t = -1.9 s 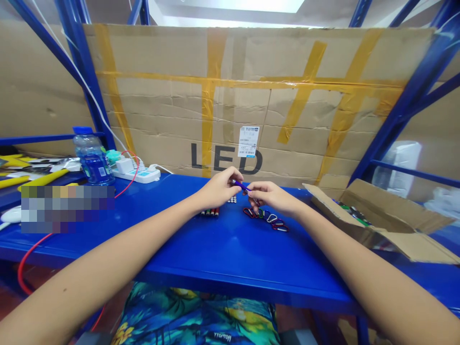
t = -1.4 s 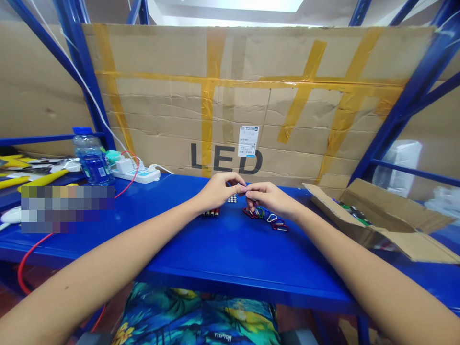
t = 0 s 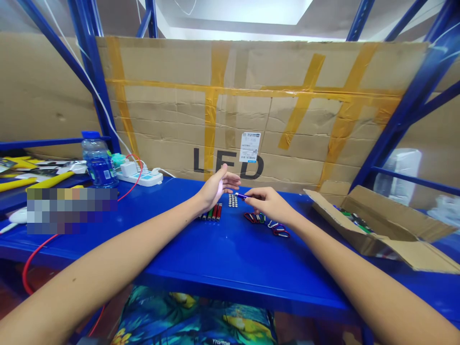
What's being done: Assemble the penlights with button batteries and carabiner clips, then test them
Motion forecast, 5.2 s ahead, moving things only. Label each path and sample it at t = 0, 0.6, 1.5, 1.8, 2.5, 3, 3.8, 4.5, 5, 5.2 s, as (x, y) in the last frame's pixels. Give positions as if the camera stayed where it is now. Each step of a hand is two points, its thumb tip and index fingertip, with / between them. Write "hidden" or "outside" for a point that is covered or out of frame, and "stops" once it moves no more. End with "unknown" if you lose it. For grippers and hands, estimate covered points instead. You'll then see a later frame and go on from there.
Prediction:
blue penlight with carabiner: (241, 196) (240, 196) (245, 194) (245, 195) (245, 195) (244, 194) (242, 194) (236, 184) (232, 190) (233, 191)
left hand: (227, 161)/(240, 180) (228, 163)/(239, 181) (227, 161)/(237, 180) (228, 163)/(238, 181) (227, 164)/(238, 181) (229, 165)/(239, 183) (231, 167)/(238, 182) (232, 185)/(232, 185) (228, 191)/(229, 190) (228, 192)/(229, 192)
right hand: (245, 200)/(242, 204) (245, 200)/(241, 206) (248, 197)/(242, 200) (247, 197)/(242, 200) (248, 197)/(244, 202) (246, 196)/(244, 201) (244, 195)/(242, 200) (245, 187)/(242, 186) (240, 194)/(235, 193) (239, 193)/(237, 193)

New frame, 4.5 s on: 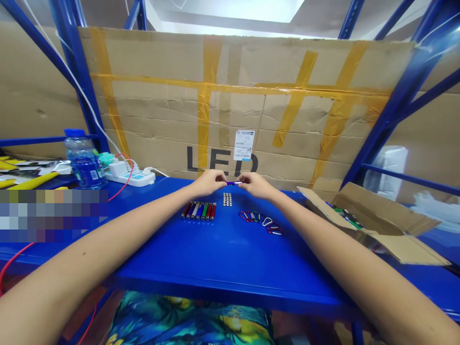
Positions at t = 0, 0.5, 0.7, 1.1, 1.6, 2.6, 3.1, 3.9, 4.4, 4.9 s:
blue penlight with carabiner: (231, 183) (227, 189) (228, 190) stops
red penlight: (213, 211) (213, 211) (213, 211) (213, 211) (213, 211) (215, 210) (221, 211) (225, 225) stops
left hand: (227, 184)/(227, 184) (223, 189)/(224, 189) (224, 191)/(224, 191) (223, 191)/(224, 190) (223, 189)/(225, 190) (216, 201)/(214, 203) (218, 188)/(220, 192) (221, 192)/(231, 194) (220, 192)/(230, 195) (216, 193)/(228, 195)
right hand: (240, 185)/(237, 185) (235, 192)/(231, 191) (235, 192)/(232, 192) (234, 191)/(232, 191) (236, 189)/(231, 190) (222, 210)/(214, 214) (223, 216)/(222, 215) (228, 230)/(226, 224) stops

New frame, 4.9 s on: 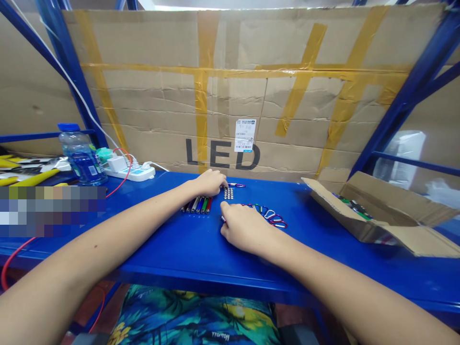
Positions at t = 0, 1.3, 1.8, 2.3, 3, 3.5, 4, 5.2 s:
red penlight: (224, 219) (232, 201) (237, 182) (237, 182) (238, 182) (236, 185) (234, 187) (238, 185)
left hand: (216, 186)/(228, 188) (209, 188)/(208, 188) (230, 182)/(232, 182) (233, 182)/(237, 182) (231, 184)/(238, 183) (228, 179)/(229, 178) (216, 189)/(219, 190) (229, 182)/(234, 182)
right hand: (227, 224)/(224, 217) (231, 204)/(230, 203) (239, 186)/(232, 182) (236, 185)/(233, 181) (236, 186)/(234, 183) (238, 190)/(233, 188) stops

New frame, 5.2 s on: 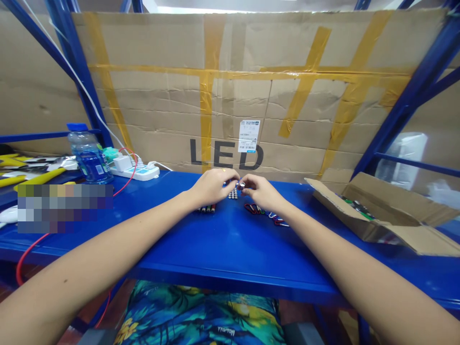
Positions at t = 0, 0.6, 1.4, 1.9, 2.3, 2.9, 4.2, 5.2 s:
red penlight: (241, 185) (241, 188) (241, 184) (239, 182) (213, 164) (227, 170) (233, 179) (235, 179)
silver penlight end cap: hidden hidden hidden hidden (218, 193) (237, 173) (238, 180) (240, 181)
left hand: (234, 181)/(239, 182) (223, 190)/(226, 191) (237, 183)/(241, 184) (239, 182)/(242, 177) (216, 157)/(217, 157) (228, 172)/(231, 172) (235, 181)/(234, 186) (239, 182)/(240, 183)
right hand: (244, 192)/(239, 188) (244, 194)/(239, 191) (242, 192)/(238, 190) (236, 187)/(239, 185) (224, 191)/(219, 191) (240, 173)/(238, 174) (239, 178)/(240, 182) (239, 183)/(248, 190)

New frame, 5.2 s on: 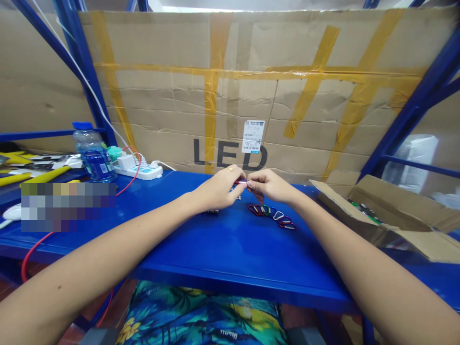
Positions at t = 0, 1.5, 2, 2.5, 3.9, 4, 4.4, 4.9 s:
red penlight: (239, 180) (235, 168) (237, 175) (236, 180) (235, 177) (235, 177) (234, 177) (227, 171)
red carabiner clip: (252, 208) (254, 208) (251, 198) (249, 187) (245, 175) (245, 175) (246, 179) (248, 184)
silver penlight end cap: (245, 182) (240, 169) (242, 175) (244, 181) (242, 174) (242, 174) (241, 174) (237, 174)
left hand: (244, 183)/(244, 184) (236, 171)/(236, 172) (238, 177)/(238, 178) (243, 184)/(247, 185) (241, 181)/(241, 181) (240, 180)/(240, 179) (239, 179)/(241, 177) (231, 174)/(233, 169)
right hand: (244, 184)/(253, 191) (251, 202)/(260, 203) (246, 220)/(248, 219) (242, 185)/(246, 186) (247, 175)/(241, 180) (247, 174)/(241, 179) (246, 176)/(241, 180) (249, 178)/(241, 178)

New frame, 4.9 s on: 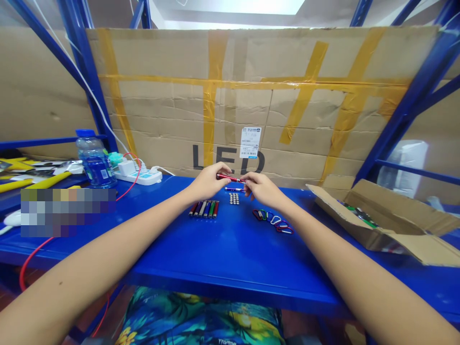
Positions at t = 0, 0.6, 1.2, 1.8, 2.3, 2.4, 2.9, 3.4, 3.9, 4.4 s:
red penlight: (225, 176) (235, 181) stops
red carabiner clip: (246, 189) (247, 199) hidden hidden hidden hidden hidden hidden hidden hidden
left hand: (229, 179)/(231, 174) (237, 186)/(240, 177) (220, 153)/(232, 162) (219, 155)/(229, 165) (219, 153)/(233, 164) (219, 153)/(233, 164) (220, 154)/(234, 166) stops
right hand: (246, 183)/(239, 183) (238, 185)/(237, 192) (240, 185)/(240, 192) stops

